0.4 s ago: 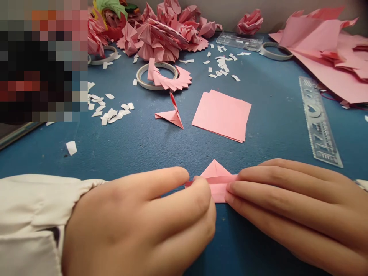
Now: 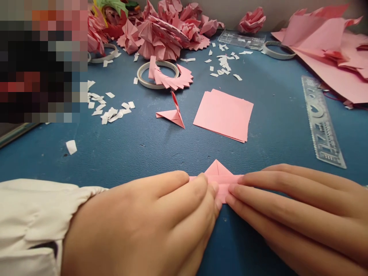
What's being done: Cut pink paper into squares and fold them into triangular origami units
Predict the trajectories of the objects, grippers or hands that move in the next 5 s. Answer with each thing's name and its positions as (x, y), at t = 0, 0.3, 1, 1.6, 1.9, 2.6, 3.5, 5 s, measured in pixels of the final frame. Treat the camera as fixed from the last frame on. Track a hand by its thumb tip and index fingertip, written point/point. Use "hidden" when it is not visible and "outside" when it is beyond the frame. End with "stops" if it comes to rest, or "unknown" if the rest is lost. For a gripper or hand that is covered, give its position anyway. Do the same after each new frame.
folded pink paper triangle: (219, 184) (223, 185) (224, 185) (223, 184) (224, 187) (225, 190) (221, 185) (247, 252)
right hand: (250, 205)/(228, 207) (243, 178)/(236, 177) (243, 174)/(242, 182) (253, 197)/(234, 198) (247, 211)/(218, 201) (238, 265)/(202, 208) (243, 221)/(245, 227) (280, 239)/(243, 206)

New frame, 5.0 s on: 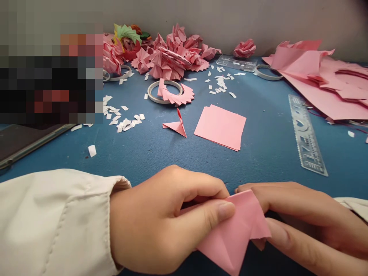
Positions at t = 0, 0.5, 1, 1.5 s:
folded pink paper triangle: (233, 232) (229, 236) (235, 248) (237, 244)
left hand: (228, 208)/(213, 235) (228, 210)/(211, 246) (281, 248)/(238, 245) (211, 210)/(214, 240)
right hand: (258, 223)/(233, 201) (245, 225)/(226, 209) (229, 222)/(258, 253) (233, 216)/(250, 242)

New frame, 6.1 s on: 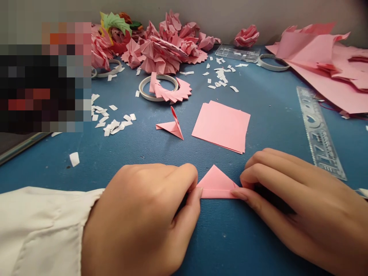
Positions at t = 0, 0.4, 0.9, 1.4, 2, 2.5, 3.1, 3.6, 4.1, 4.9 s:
folded pink paper triangle: (216, 185) (217, 185) (214, 184) (215, 183) (213, 178) (212, 179) (278, 218) (269, 229) (239, 213) (253, 212)
left hand: (190, 182)/(183, 208) (187, 184)/(200, 194) (219, 206)/(214, 188) (200, 205)/(199, 206) (184, 180)/(193, 188) (193, 205)/(195, 209) (236, 215)/(239, 256) (260, 218)/(249, 275) (243, 223)/(249, 243) (253, 210)/(261, 255)
right hand: (239, 187)/(247, 197) (239, 183)/(241, 191) (259, 200)/(225, 197) (281, 196)/(240, 200) (245, 180)/(233, 182) (240, 187)/(236, 196) (261, 192)/(276, 220) unknown

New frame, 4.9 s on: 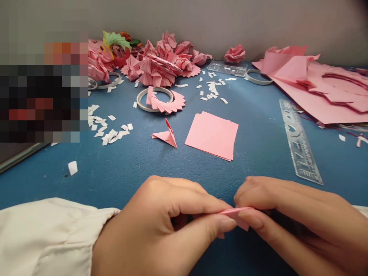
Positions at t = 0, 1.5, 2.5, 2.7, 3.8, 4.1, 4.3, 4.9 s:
folded pink paper triangle: (236, 215) (237, 223) (236, 214) (241, 223) (170, 152) (158, 139) stops
pink paper square: (212, 136) (212, 136) (212, 136) (212, 136) (216, 149) (242, 217) (227, 219) (211, 213)
left hand: (236, 214)/(242, 254) (215, 220)/(229, 238) (218, 211)/(223, 242) (210, 199)/(210, 250) (186, 165)/(195, 146) (207, 213)/(218, 185) (193, 204)/(215, 205) (199, 208)/(211, 197)
right hand: (239, 216)/(240, 226) (238, 212)/(250, 238) (227, 248)/(243, 242) (244, 215)/(258, 248) (237, 154)/(235, 145) (257, 220)/(255, 205) (254, 226)/(240, 212) (227, 213)/(222, 217)

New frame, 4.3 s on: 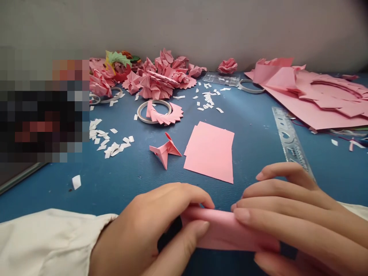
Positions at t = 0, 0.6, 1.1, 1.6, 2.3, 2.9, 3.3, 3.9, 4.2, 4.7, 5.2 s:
pink paper square: (227, 230) (211, 224) (212, 224) (210, 205) (209, 205) (209, 204) (209, 204) (208, 205) (208, 205) (208, 204) (207, 210)
left hand: (193, 216)/(214, 216) (198, 220)/(211, 208) (201, 233)/(209, 219) (194, 214)/(206, 201) (192, 217)/(206, 204) (186, 219)/(204, 205) (193, 225)/(204, 206) (207, 236)/(200, 206) (208, 236)/(200, 206) (213, 242)/(212, 205) (202, 234)/(201, 208)
right hand: (249, 237)/(236, 224) (227, 223)/(222, 228) (227, 236)/(217, 222) (224, 211)/(215, 201) (228, 214)/(216, 207) (230, 212)/(217, 207) (228, 210)/(215, 207) (230, 217)/(218, 213) (231, 212)/(222, 218) (232, 210)/(223, 214) (232, 223)/(207, 208)

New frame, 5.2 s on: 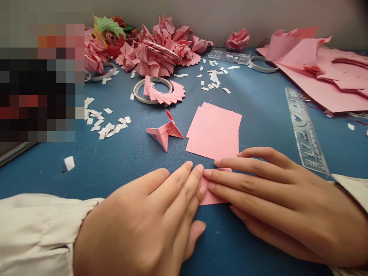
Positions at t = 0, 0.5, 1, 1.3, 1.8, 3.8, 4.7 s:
pink paper square: (209, 192) (210, 187) (209, 186) (211, 185) (218, 192) (225, 223) (223, 197)
left hand: (205, 215)/(202, 191) (204, 202)/(197, 199) (203, 190)/(194, 186) (203, 218)/(201, 197) (183, 178)/(186, 192) (241, 218)/(214, 194) (218, 214)/(215, 213)
right hand: (236, 205)/(209, 191) (234, 200)/(222, 189) (228, 199)/(222, 180) (234, 198)/(226, 185) (236, 184)/(225, 175) (262, 237)/(229, 236) (233, 180)/(233, 190)

